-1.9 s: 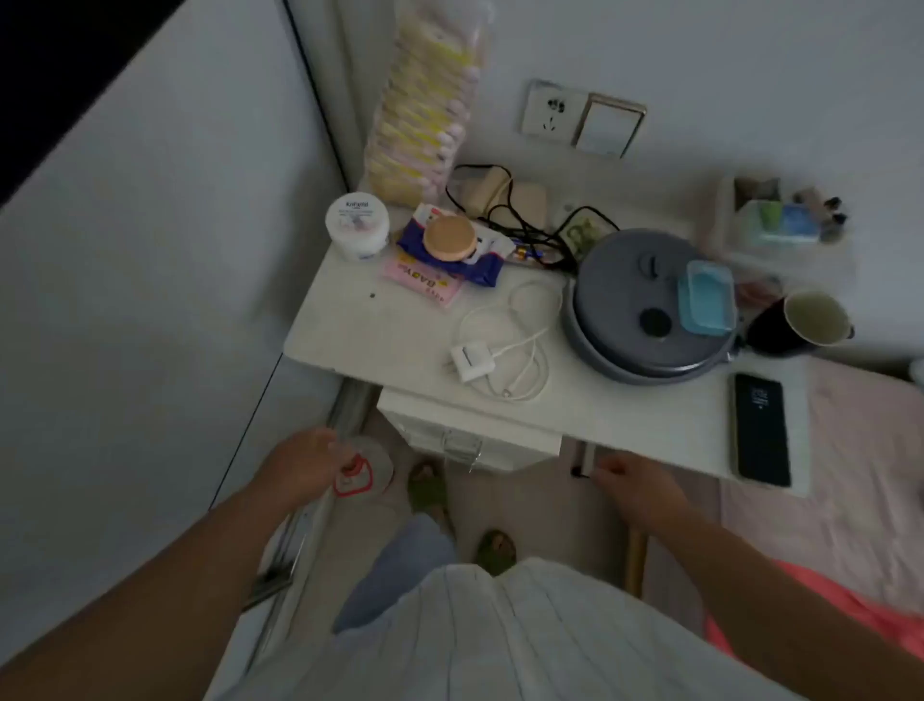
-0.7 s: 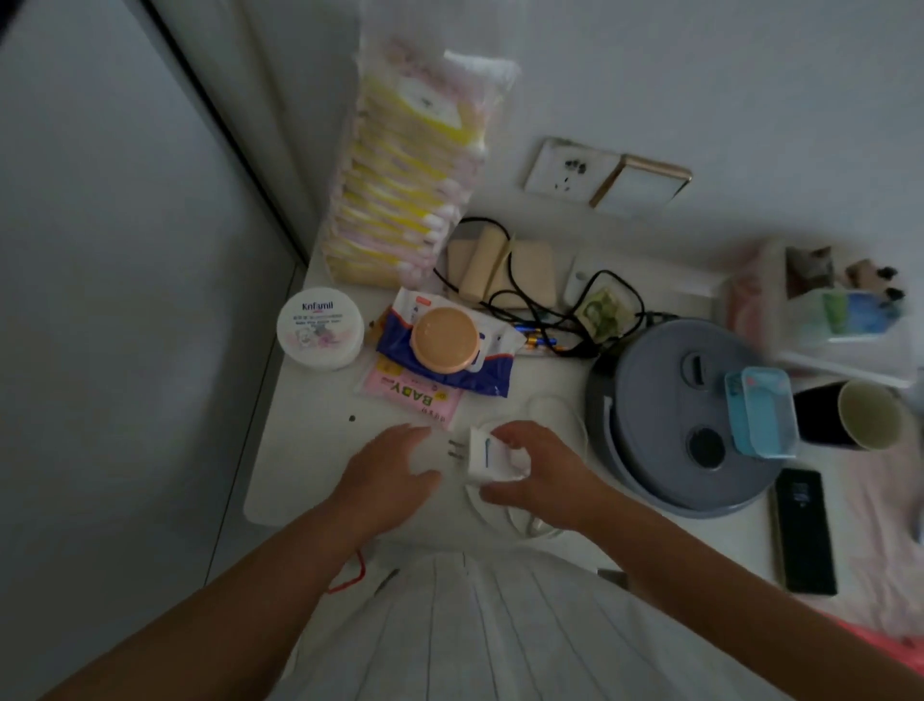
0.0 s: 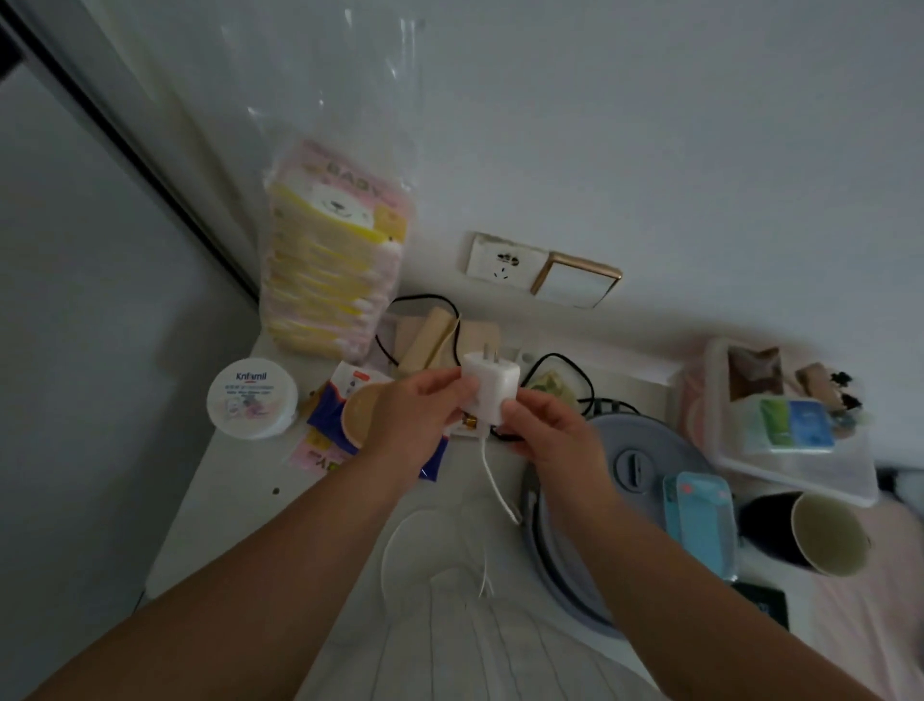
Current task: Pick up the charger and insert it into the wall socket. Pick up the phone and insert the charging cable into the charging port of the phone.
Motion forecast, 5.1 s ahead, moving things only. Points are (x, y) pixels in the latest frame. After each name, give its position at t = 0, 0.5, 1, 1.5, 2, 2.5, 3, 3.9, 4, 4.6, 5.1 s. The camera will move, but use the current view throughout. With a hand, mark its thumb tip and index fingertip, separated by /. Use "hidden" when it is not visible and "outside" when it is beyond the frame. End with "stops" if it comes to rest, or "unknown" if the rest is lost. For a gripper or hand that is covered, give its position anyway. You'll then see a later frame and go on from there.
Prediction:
white charger plug: (489, 387) (496, 318) (502, 290) (505, 283) stops
white charging cable: (484, 528) (512, 456) (506, 431) (499, 425) (493, 415) (486, 423) (457, 518) (444, 571) (445, 579) outside outside
left hand: (474, 379)/(468, 369) (487, 313)/(475, 308) (493, 284)/(485, 282) (494, 273)/(487, 272) (495, 260)/(488, 265) (495, 259)/(496, 270) (402, 436)/(410, 447) (332, 627)/(333, 549) (335, 628)/(334, 549) outside outside
right hand: (504, 405)/(497, 393) (519, 322)/(507, 310) (514, 296)/(513, 289) (518, 284)/(514, 283) (515, 274)/(512, 279) (516, 275)/(509, 282) (520, 410)/(525, 398) (476, 624)/(470, 604) (479, 630)/(475, 613) outside outside

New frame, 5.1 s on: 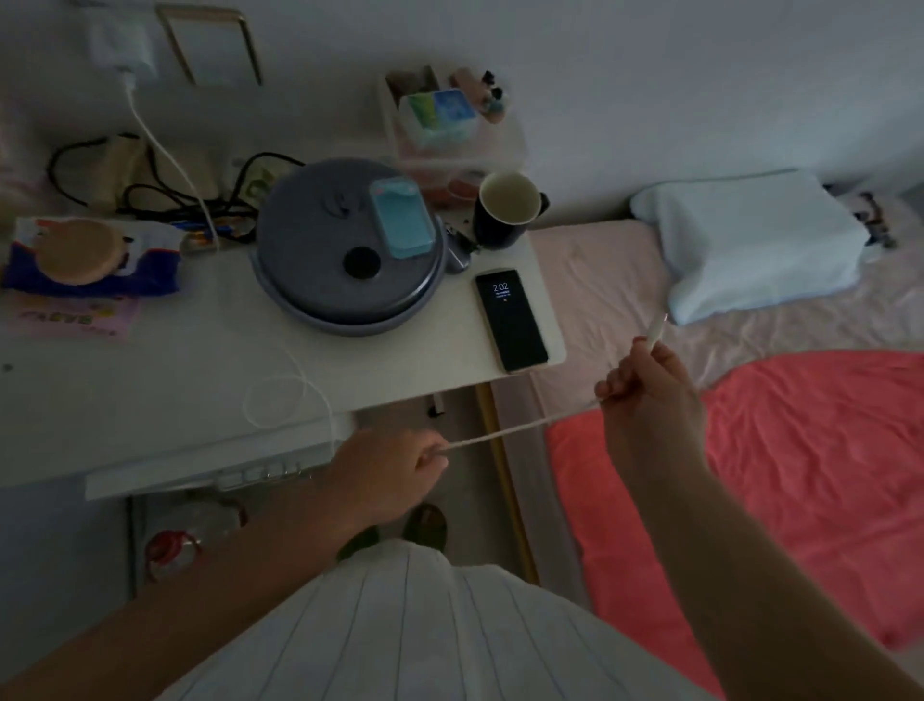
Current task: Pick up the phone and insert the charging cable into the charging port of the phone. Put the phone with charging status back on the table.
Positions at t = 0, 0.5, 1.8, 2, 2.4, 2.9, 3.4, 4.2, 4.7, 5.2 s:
white charging cable: (462, 442) (523, 482) (527, 386) (542, 383) (605, 351) (696, 378) (674, 395) (636, 402) (584, 426) (523, 431)
black smartphone: (511, 319) (511, 319) (512, 322) (519, 312) (538, 269) (571, 179) (564, 213) (554, 218) (544, 297) (520, 325)
left hand: (448, 445)/(451, 440) (510, 478)/(512, 475) (497, 318)/(517, 326) (512, 304)/(529, 306) (512, 262)/(572, 253) (541, 170)/(610, 157) (536, 207)/(596, 192) (529, 210)/(573, 190) (515, 301)/(523, 307) (499, 324)/(497, 329)
right hand: (627, 348)/(630, 342) (615, 360)/(603, 353) (559, 322)/(551, 324) (571, 317)/(560, 319) (630, 265)/(608, 277) (651, 275)/(647, 304) (628, 298)/(634, 322) (630, 268)/(620, 274) (584, 291)/(565, 282) (552, 335)/(535, 316)

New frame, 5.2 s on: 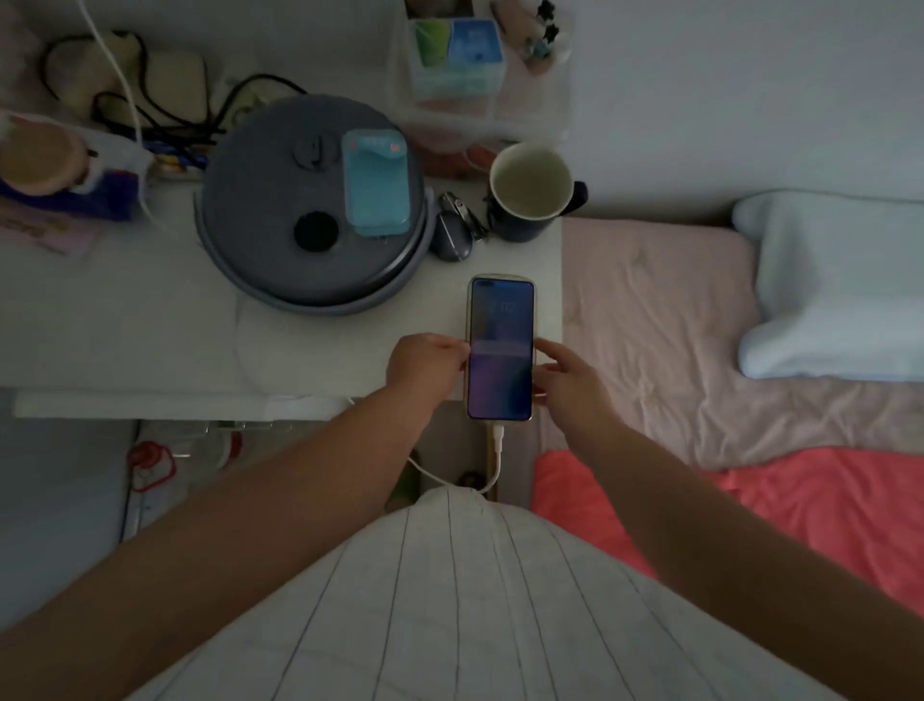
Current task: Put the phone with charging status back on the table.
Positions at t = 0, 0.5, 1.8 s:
white charging cable: (455, 484) (464, 459) (433, 473)
left hand: (468, 344)/(470, 347) (467, 330)/(470, 332) (441, 346)/(451, 356)
right hand: (535, 372)/(527, 340) (541, 362)/(530, 331) (562, 375)/(558, 352)

